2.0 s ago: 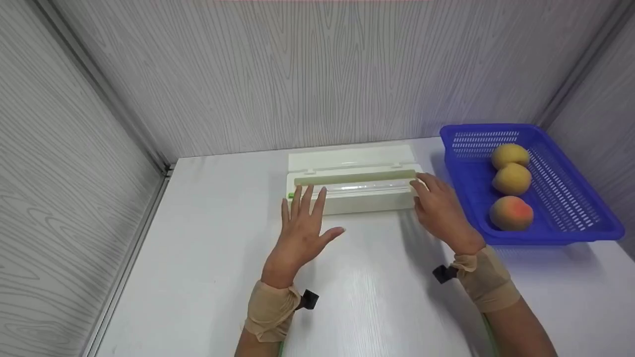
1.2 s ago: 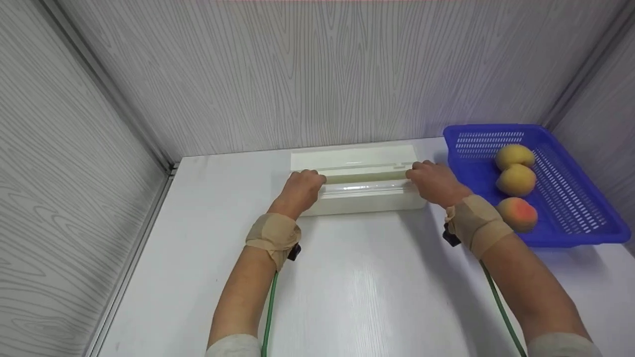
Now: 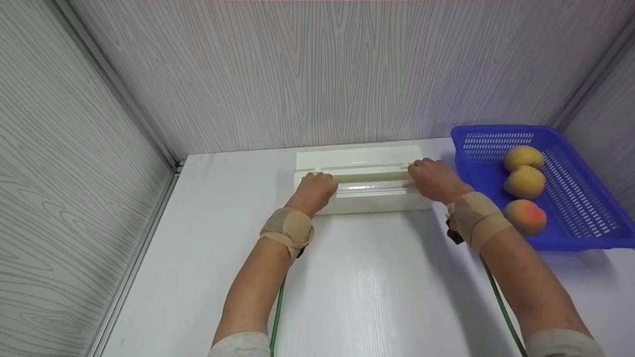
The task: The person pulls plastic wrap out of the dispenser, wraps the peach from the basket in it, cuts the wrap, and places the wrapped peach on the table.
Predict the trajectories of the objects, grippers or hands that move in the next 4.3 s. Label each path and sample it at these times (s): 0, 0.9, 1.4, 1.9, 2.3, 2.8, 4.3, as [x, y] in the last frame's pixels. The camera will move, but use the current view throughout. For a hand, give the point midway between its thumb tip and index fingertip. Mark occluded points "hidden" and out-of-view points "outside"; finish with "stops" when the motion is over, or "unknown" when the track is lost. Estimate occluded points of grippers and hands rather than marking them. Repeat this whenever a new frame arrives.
clear plastic wrap: [367, 185] [368, 184] [371, 182] [368, 181] [366, 181] [366, 177] [369, 164]
left hand: [326, 185] [334, 182] [328, 179] [322, 178] [318, 174] [315, 174] [308, 150]
right hand: [412, 172] [411, 165] [410, 165] [408, 168] [407, 167] [409, 164] [417, 145]

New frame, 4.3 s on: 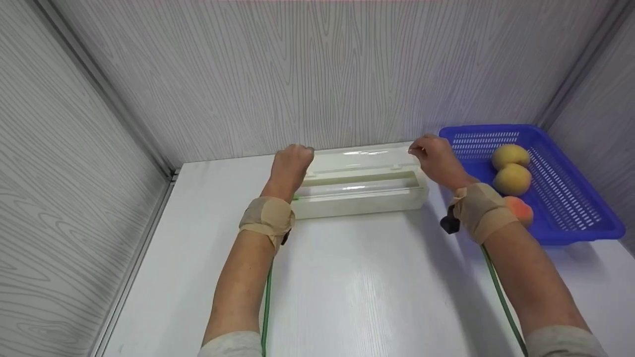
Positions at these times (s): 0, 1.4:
clear plastic wrap: [359, 167] [361, 153]
left hand: [300, 155] [294, 129]
right hand: [406, 147] [415, 121]

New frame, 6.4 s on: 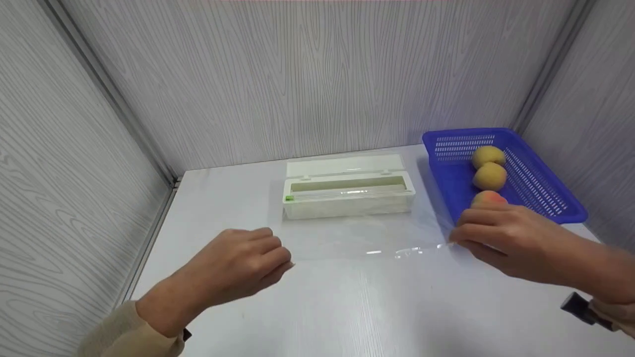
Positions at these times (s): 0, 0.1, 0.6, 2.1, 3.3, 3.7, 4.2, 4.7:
clear plastic wrap: [361, 226] [361, 235] [359, 263] [357, 269] stops
left hand: [279, 257] [283, 272] [290, 320] [299, 339] [294, 343] [297, 339] [298, 329] [300, 319]
right hand: [451, 240] [446, 256] [440, 309] [426, 326] [435, 341] [436, 341] [435, 302] [448, 238]

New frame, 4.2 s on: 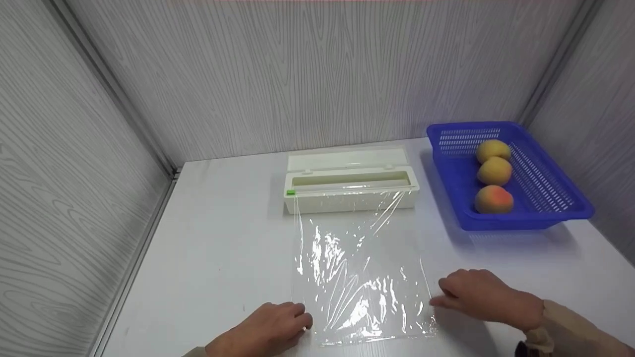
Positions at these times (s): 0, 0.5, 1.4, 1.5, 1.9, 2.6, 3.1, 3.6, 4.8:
peach with red blush: [494, 200] [494, 200] [494, 200] [494, 200] [494, 200] [487, 199] [487, 198] [488, 195] [458, 176]
right hand: [438, 297] [452, 233] [477, 174] [480, 174] [484, 179] [482, 192] [484, 189] [484, 186] [454, 169]

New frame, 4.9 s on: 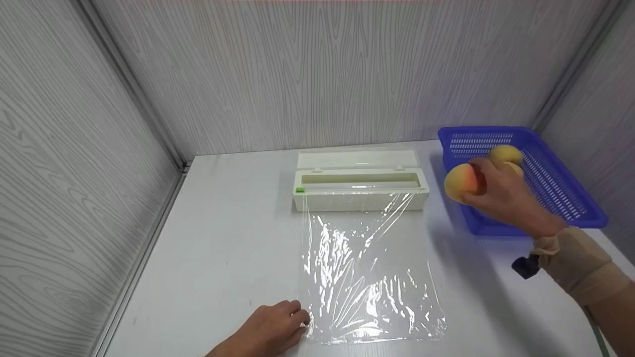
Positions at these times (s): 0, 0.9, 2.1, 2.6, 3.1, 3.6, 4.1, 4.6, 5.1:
peach with red blush: [464, 183] [411, 235] [377, 296] stops
left hand: [302, 320] [302, 325] [303, 339] [307, 342] [305, 334] [319, 344] [315, 330] [322, 330] [319, 316]
right hand: [460, 176] [403, 230] [369, 291] [368, 294] [375, 293] [417, 329] [418, 324] [420, 319] [421, 313]

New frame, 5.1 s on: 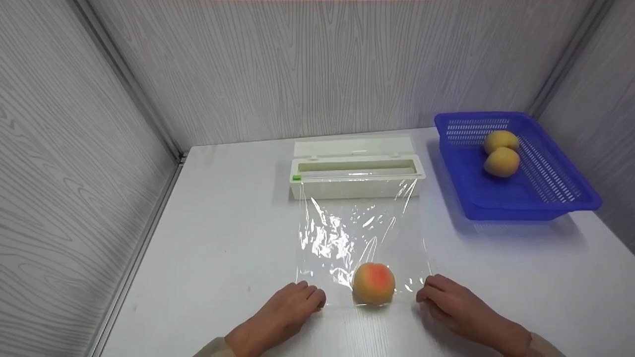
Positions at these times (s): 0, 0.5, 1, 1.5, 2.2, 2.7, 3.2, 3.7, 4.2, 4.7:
clear plastic wrap: [362, 246] [363, 245] [364, 242] [363, 239] [363, 237] [362, 236] [363, 233] [362, 228] [363, 226] [364, 223]
peach with red blush: [374, 284] [374, 284] [374, 284] [375, 283] [377, 281] [377, 281] [376, 277] [376, 272] [375, 267] [373, 258]
left hand: [317, 300] [323, 287] [323, 274] [363, 273] [379, 278] [382, 275] [382, 269] [381, 257] [380, 249] [378, 240]
right hand: [416, 295] [418, 292] [417, 291] [412, 290] [415, 284] [415, 278] [412, 267] [417, 265] [408, 255] [379, 272]

